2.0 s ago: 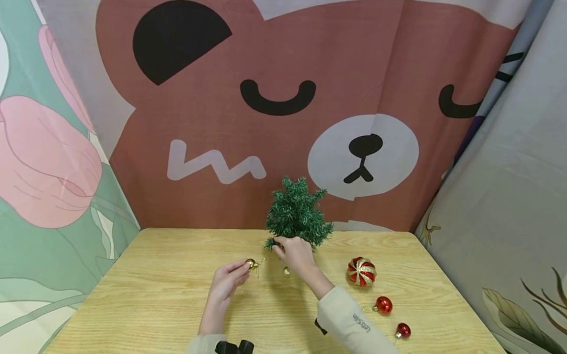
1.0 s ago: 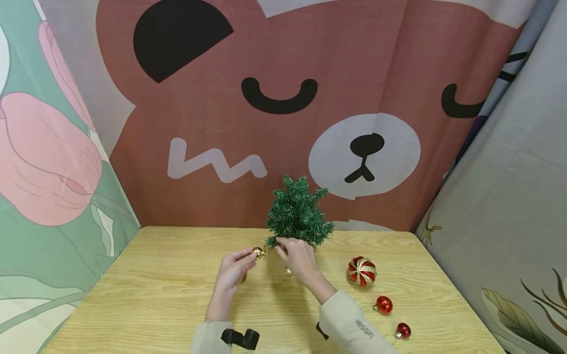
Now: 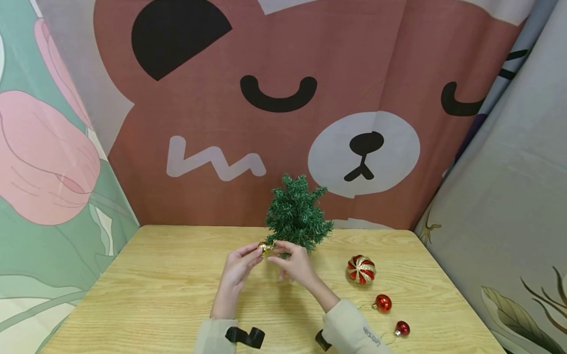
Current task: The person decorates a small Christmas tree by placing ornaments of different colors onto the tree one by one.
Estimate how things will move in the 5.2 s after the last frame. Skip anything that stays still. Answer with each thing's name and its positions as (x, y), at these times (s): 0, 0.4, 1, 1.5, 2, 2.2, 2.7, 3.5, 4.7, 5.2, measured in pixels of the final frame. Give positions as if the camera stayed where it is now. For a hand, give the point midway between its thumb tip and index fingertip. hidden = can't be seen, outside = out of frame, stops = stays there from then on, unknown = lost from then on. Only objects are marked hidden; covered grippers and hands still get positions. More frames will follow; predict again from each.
small gold bauble: (263, 249) (265, 249) (261, 254) (263, 258) (266, 260) (271, 261) (276, 261) (274, 263) (270, 256) (266, 253)
left hand: (264, 248) (266, 248) (260, 253) (263, 257) (267, 257) (268, 257) (267, 256) (277, 253) (270, 246) (267, 241)
right hand: (272, 250) (273, 250) (277, 252) (277, 248) (276, 245) (277, 245) (276, 246) (274, 248) (273, 242) (272, 236)

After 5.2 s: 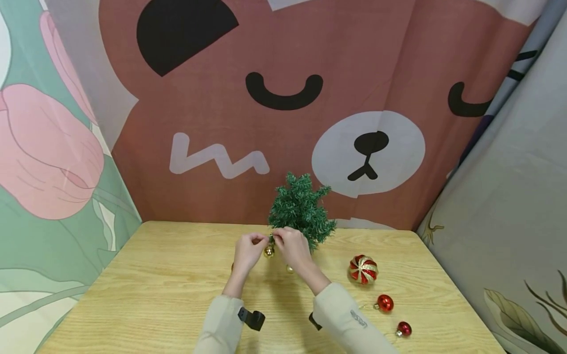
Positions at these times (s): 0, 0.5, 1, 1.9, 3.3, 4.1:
left hand: (270, 240) (270, 235) (272, 235) (273, 242) (267, 255) (261, 258)
right hand: (275, 235) (275, 233) (276, 234) (277, 238) (278, 221) (294, 190)

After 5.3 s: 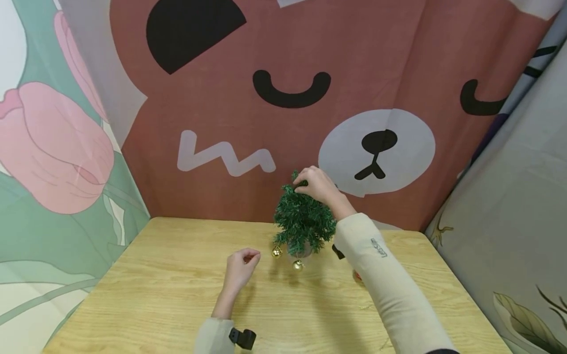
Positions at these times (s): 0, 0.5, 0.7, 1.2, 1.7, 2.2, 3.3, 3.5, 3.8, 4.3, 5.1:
shiny copper-orange bauble: (245, 265) (245, 265) (245, 265) (245, 265) (245, 265) (244, 264) (247, 264) (246, 263) (247, 256) (249, 250) (254, 236)
left hand: (262, 256) (255, 254) (252, 255) (245, 257) (245, 260) (247, 263) (247, 264) (247, 262) (247, 257) (248, 250) (252, 238)

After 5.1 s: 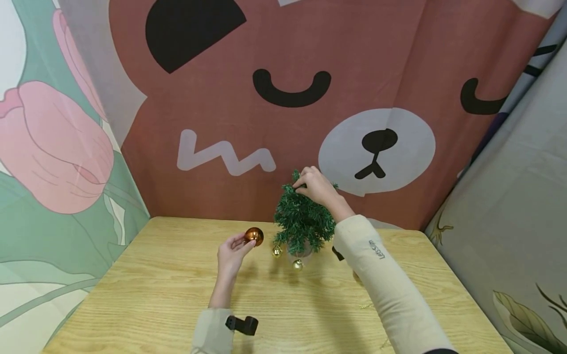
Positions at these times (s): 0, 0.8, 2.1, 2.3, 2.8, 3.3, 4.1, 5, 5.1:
shiny copper-orange bauble: (254, 236) (266, 228) (275, 213) (275, 210) (276, 203) (277, 200) stops
left hand: (252, 238) (263, 229) (273, 214) (274, 211) (273, 202) (276, 198) (272, 200) stops

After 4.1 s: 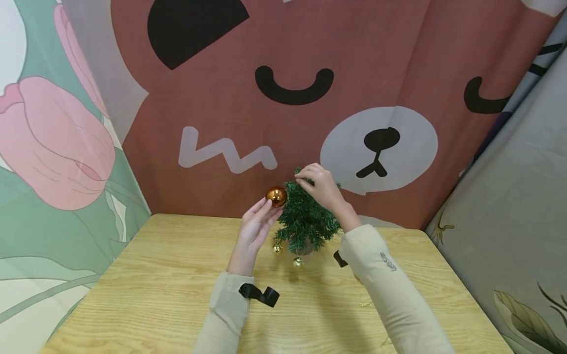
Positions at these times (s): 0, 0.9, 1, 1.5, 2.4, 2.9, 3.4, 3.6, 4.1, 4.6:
shiny copper-orange bauble: (276, 197) (277, 195) (277, 195) (275, 195) (272, 203) (274, 205) (277, 208) (289, 210) stops
left hand: (274, 198) (273, 196) (273, 195) (271, 197) (271, 205) (275, 209) (279, 213) (283, 217) (273, 219) (269, 200)
right hand: (297, 180) (291, 189) (290, 190) (292, 196) (292, 190) (289, 187) stops

